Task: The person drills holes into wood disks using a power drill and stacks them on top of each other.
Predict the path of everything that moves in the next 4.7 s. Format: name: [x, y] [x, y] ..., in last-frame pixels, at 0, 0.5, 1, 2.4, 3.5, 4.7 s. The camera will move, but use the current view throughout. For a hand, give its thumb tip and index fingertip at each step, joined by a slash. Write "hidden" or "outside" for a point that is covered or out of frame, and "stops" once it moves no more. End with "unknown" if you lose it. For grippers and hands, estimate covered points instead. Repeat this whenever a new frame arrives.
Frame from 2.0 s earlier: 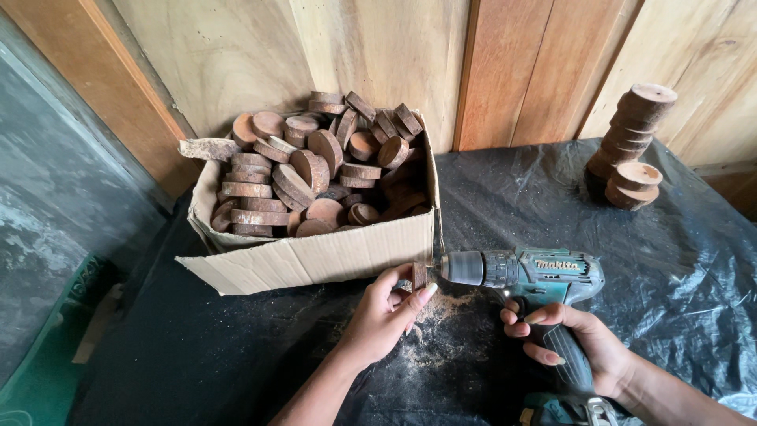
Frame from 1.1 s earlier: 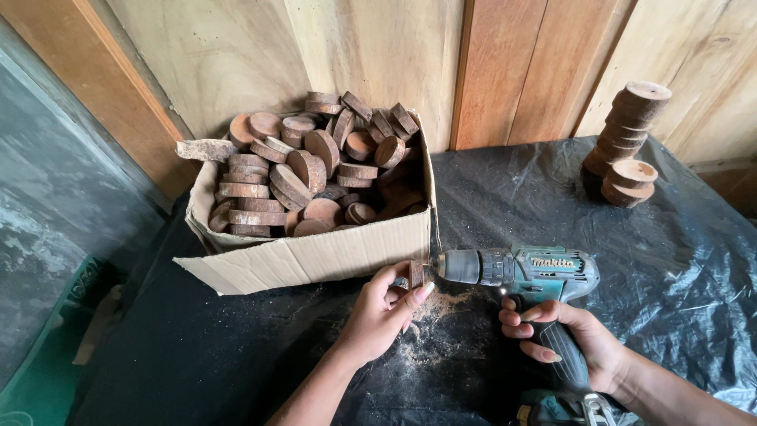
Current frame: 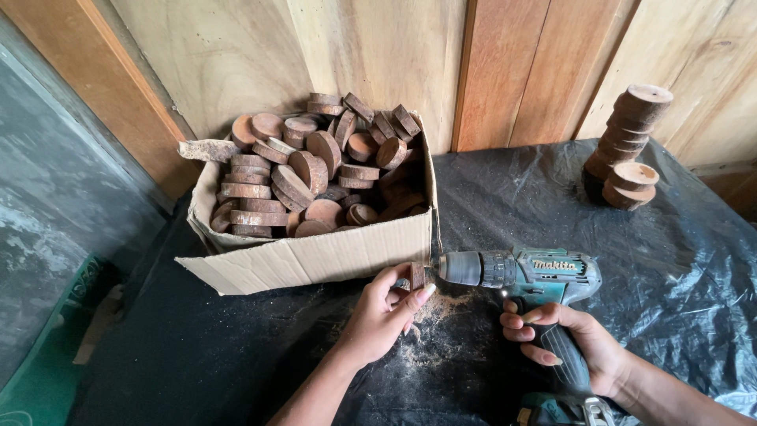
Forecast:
left hand: [428, 292]/[428, 270] [427, 292]/[427, 272] [428, 292]/[428, 270] [428, 294]/[432, 282] stops

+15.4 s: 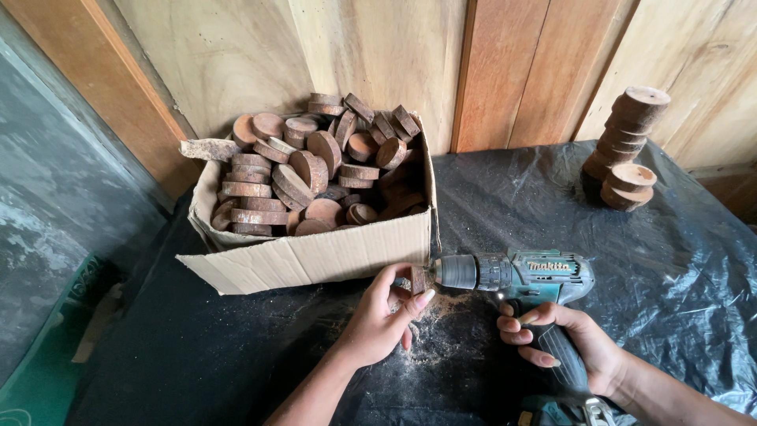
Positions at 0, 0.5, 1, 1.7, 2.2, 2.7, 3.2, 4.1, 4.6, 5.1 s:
teal Makita cordless drill: [539, 280] [540, 281] [540, 281] [537, 281] [538, 282] [540, 280] [541, 281] [542, 277] [533, 276] [522, 276]
brown wood disk: [418, 279] [416, 279] [416, 280] [420, 283] [422, 285] [421, 282] [419, 280] [416, 283] [415, 293] [408, 295]
left hand: [427, 297]/[423, 277] [426, 296]/[422, 275] [426, 295]/[422, 277] [431, 303]/[430, 278] [433, 304]/[431, 281] [429, 299]/[428, 282] [428, 298]/[426, 278] [406, 285]/[434, 281] [417, 297]/[436, 276] [382, 265]/[433, 272]
right hand: [530, 321]/[511, 316] [530, 322]/[512, 314] [530, 321]/[510, 313] [530, 324]/[509, 315] [529, 324]/[508, 315] [531, 322]/[511, 315] [533, 323]/[513, 317] [528, 309]/[509, 313] [523, 303]/[498, 310] [512, 297]/[500, 323]

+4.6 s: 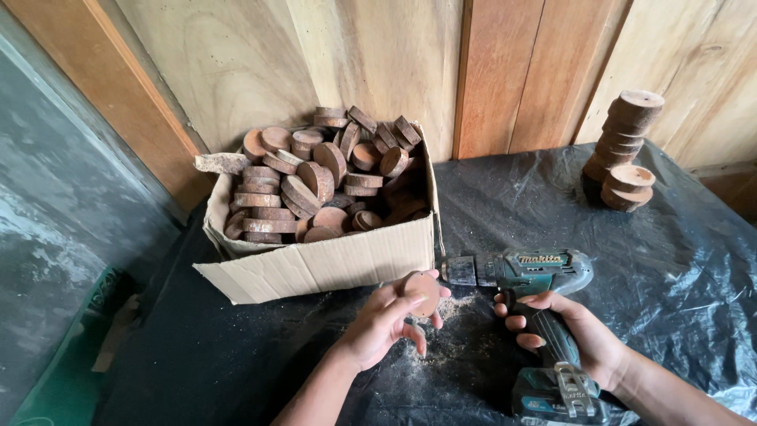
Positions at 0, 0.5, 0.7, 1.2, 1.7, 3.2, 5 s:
brown wood disk: [420, 295] [411, 293] [412, 296] [416, 294] [472, 248] hidden [634, 172]
left hand: [421, 298]/[440, 278] [387, 268]/[437, 275] [398, 277]/[438, 278] [450, 310]/[456, 290] [500, 285]/[492, 205] [432, 260]/[438, 241] [390, 173]/[360, 177]
right hand: [525, 303]/[501, 310] [514, 297]/[504, 322] [526, 305]/[531, 319] [475, 306]/[495, 299] [508, 279]/[494, 219] [626, 179]/[623, 162] unknown

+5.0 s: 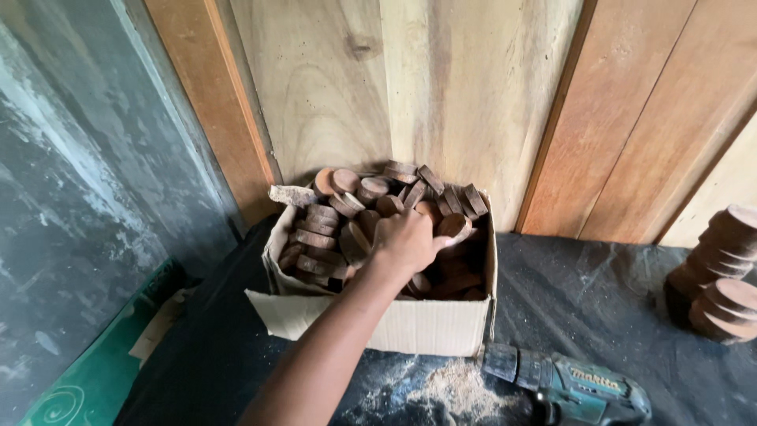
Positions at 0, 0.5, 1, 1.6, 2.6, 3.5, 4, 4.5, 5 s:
teal Makita cordless drill: [584, 393] [584, 393] [590, 404] [599, 419] [588, 401] outside [670, 397] [634, 415] [634, 418]
brown wood disk: hidden hidden hidden [437, 299] [482, 388] [472, 382] [471, 385] [474, 379] [476, 376]
left hand: [451, 241]/[419, 238] [439, 250]/[414, 246] [450, 273]/[418, 256] [450, 321]/[445, 262] [494, 422]/[485, 345] [478, 415]/[477, 342] [479, 415]/[476, 342] [480, 409]/[475, 338] [487, 409]/[484, 359]

